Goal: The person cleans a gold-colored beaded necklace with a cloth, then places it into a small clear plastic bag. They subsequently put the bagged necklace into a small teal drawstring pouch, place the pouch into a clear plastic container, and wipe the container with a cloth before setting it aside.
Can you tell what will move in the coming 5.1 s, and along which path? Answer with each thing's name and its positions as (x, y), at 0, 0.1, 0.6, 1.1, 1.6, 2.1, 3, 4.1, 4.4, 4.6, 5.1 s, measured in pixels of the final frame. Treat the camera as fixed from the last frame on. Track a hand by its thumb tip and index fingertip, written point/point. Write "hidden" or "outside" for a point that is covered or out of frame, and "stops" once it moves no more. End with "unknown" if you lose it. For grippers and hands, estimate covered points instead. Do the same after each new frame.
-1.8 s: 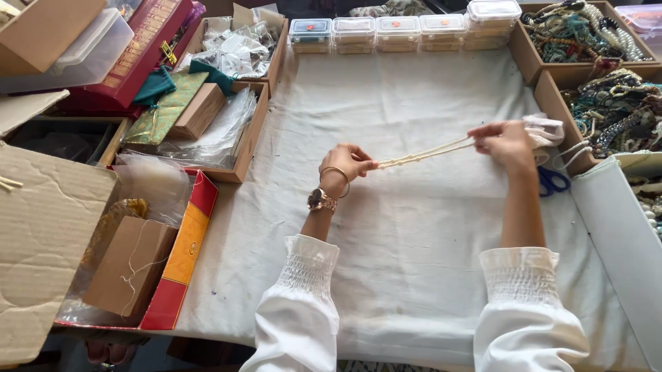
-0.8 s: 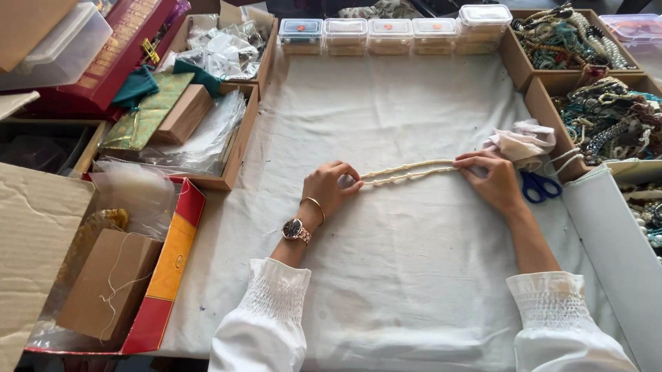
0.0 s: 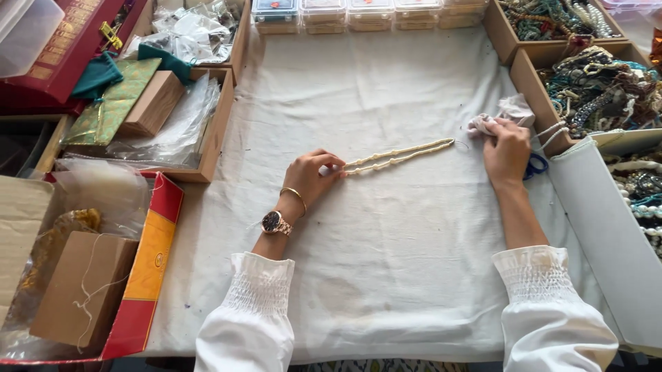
gold beaded necklace: (396, 158) (398, 158) (388, 160) (386, 155) (403, 160) (373, 167) (414, 152) (406, 172) (392, 180) (425, 163) (395, 179)
pale pink cloth: (503, 119) (485, 123) (430, 132) (450, 127) (454, 126) (397, 146) (364, 163) (466, 146) (407, 158) (360, 176) (401, 146)
left hand: (345, 173)/(343, 167) (347, 174)/(342, 169) (345, 175)/(339, 174) (335, 152)/(335, 146) (350, 174)/(346, 169) (351, 174)/(346, 172) (347, 179)/(337, 174) (358, 177)/(349, 179) (374, 198)/(358, 182) (364, 199)/(353, 190) (359, 194)/(360, 184)
right hand: (486, 133)/(486, 121) (482, 126)/(478, 113) (450, 156)/(431, 140) (449, 158)/(448, 140) (459, 144)/(466, 130) (390, 174)/(385, 168) (376, 177)/(358, 170) (453, 145)/(463, 136) (405, 164)/(403, 147) (381, 192)/(372, 173) (415, 157)/(415, 149)

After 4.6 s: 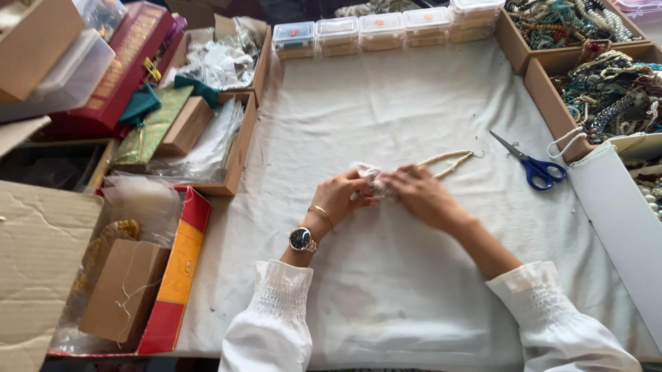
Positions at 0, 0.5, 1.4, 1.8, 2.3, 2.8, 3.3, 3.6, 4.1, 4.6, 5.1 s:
gold beaded necklace: (434, 165) (405, 182) (412, 161) (404, 162) (398, 167) (400, 170) (396, 162) (393, 160) (389, 160) (386, 163) (379, 162)
pale pink cloth: (370, 180) (409, 149) (450, 134) (508, 119) (505, 129) stops
left hand: (375, 202)/(365, 193) (370, 198)/(371, 188) (386, 181)/(391, 167) (372, 181)/(372, 176) (362, 194)/(358, 182) (345, 182)/(347, 180) (338, 175)/(335, 174) (335, 173)/(330, 169) (332, 172)/(327, 169) (389, 182)/(384, 181) (425, 182)/(421, 164)
right hand: (392, 195)/(383, 176) (424, 159)/(424, 152) (466, 131)/(448, 124) (503, 119)/(527, 109) (440, 156)/(436, 151) (453, 156)/(446, 144) (448, 155)/(447, 144) (448, 155)/(444, 147) (446, 160)/(442, 148) (444, 159)/(438, 147) (433, 160)/(423, 152)

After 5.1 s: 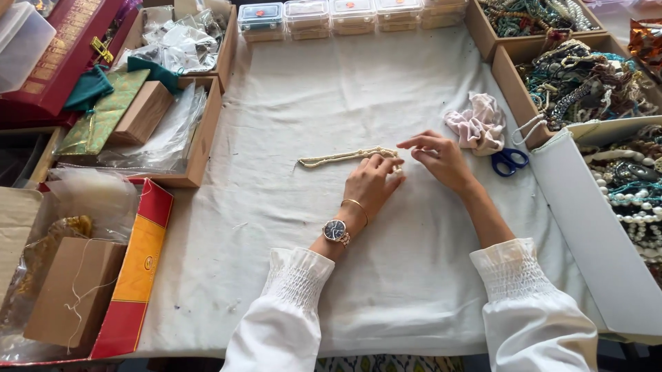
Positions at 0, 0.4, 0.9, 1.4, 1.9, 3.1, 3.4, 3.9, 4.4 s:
gold beaded necklace: (357, 156) (355, 156) (355, 156) (354, 156) (348, 156) (381, 161) stops
left hand: (403, 177)/(399, 159) (392, 172)/(391, 167) (386, 169)/(391, 155) (389, 169)/(389, 164) (384, 167)/(385, 163) (390, 172)/(381, 153) (392, 172)/(383, 161) (392, 172)/(384, 168) (385, 168)/(378, 152)
right hand: (411, 154)/(401, 146) (406, 163)/(393, 158) (396, 169)/(392, 161) (402, 160)/(397, 151) (397, 167)/(392, 159) (394, 161)/(386, 149) (398, 162)/(386, 155) (393, 162)/(380, 154) (389, 165)/(385, 156)

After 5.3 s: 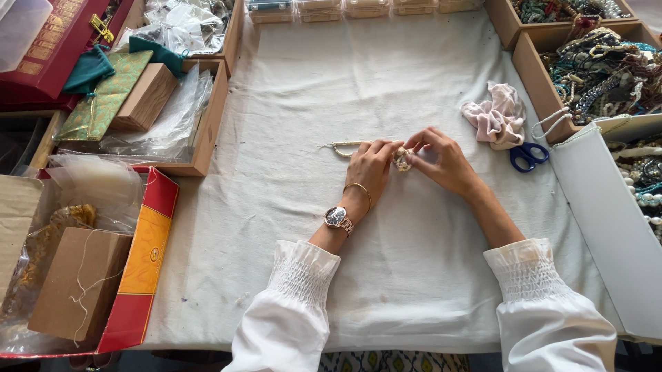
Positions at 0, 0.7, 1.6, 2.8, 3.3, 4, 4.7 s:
gold beaded necklace: (400, 157) (399, 154) (397, 156) (403, 150) (405, 151) (405, 140) (400, 149)
left hand: (392, 158)/(401, 144) (371, 151)/(364, 142) (386, 155)/(381, 151) (393, 166)/(401, 144) (399, 170)/(402, 140) (413, 189)/(406, 143) (400, 166)/(401, 127)
right hand: (404, 162)/(406, 150) (398, 171)/(393, 155) (396, 162)/(400, 138) (422, 160)/(416, 153) (421, 151)/(416, 146) (410, 149)/(408, 139) (400, 162)/(401, 133)

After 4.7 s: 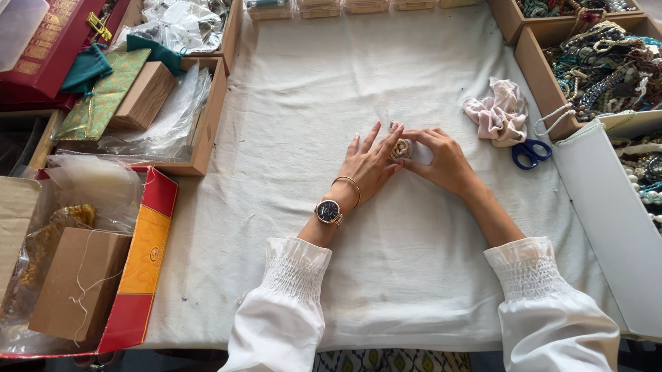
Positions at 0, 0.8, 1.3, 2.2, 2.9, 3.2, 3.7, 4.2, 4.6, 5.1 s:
left hand: (400, 166)/(401, 127) (392, 167)/(384, 123) (385, 158)/(379, 137) (388, 157)/(382, 136) (390, 159)/(382, 140) (390, 158)/(384, 146) (389, 157)/(384, 146) (385, 154)/(379, 139) (388, 154)/(377, 142) (393, 158)/(381, 127)
right hand: (400, 162)/(401, 133) (400, 162)/(397, 142) (402, 157)/(405, 136) (404, 152)/(398, 141) (403, 154)/(396, 143) (404, 155)/(396, 146) (402, 152)/(397, 128) (401, 154)/(399, 138) (399, 154)/(399, 138) (403, 149)/(399, 129)

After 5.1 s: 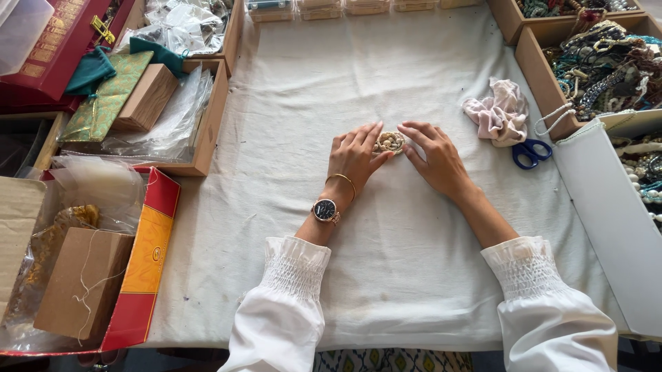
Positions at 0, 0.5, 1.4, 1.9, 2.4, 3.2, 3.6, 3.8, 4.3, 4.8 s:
small clear plastic bag: hidden hidden hidden hidden hidden (330, 155) (398, 154) (395, 166) (405, 158) (403, 156)
left hand: (393, 156)/(381, 125) (399, 168)/(342, 128) (270, 270)/(271, 262) (107, 175)/(105, 161) (111, 153)/(112, 158) (331, 132)/(316, 132) (388, 153)/(380, 153) (383, 159)/(381, 158) (203, 126)/(163, 104) (187, 102)/(175, 101)
right hand: (403, 147)/(399, 127) (413, 135)/(409, 112) (414, 141)/(411, 118) (408, 148)/(408, 122) (409, 148)/(410, 121) (429, 138)/(425, 129) (411, 154)/(400, 134) (405, 164)/(401, 158) (414, 154)/(411, 144) (415, 152)/(413, 139)

